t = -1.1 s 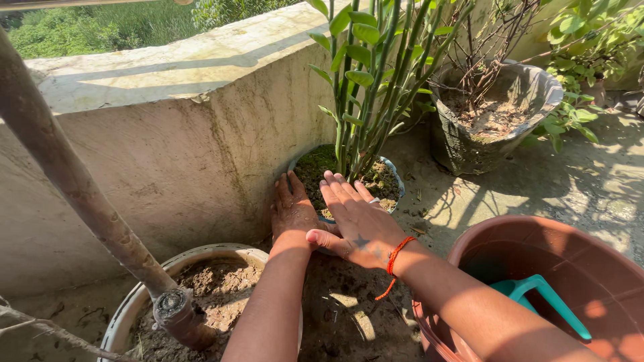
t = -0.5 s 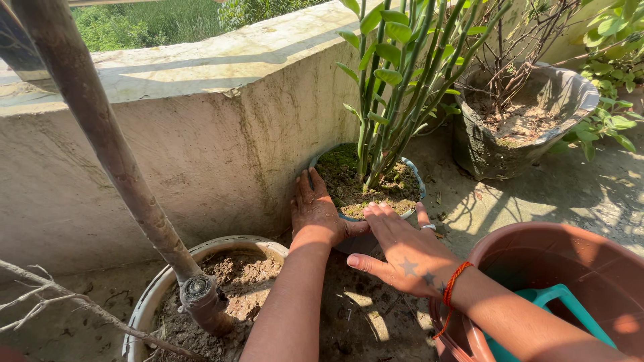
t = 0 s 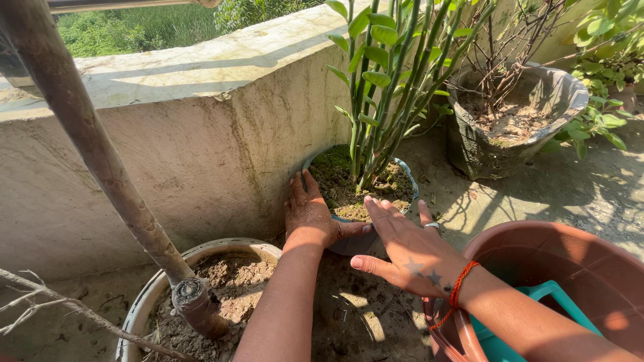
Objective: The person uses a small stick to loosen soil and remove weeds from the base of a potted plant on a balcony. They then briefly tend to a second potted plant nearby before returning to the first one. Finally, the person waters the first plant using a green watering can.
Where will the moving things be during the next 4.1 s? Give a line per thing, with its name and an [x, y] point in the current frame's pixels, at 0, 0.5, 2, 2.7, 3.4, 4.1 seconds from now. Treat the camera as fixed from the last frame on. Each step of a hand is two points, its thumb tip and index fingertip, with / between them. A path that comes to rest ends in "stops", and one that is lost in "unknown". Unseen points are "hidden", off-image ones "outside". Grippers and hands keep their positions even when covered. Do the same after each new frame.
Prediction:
left hand: [369, 232]/[300, 169] [368, 232]/[300, 169] [371, 230]/[297, 179] [350, 210]/[296, 163] [335, 245]/[307, 178] [327, 234]/[314, 166]
right hand: [356, 263]/[373, 203] [363, 267]/[372, 216] [382, 257]/[378, 205] [384, 251]/[359, 201] [371, 260]/[365, 204] [400, 232]/[409, 213]

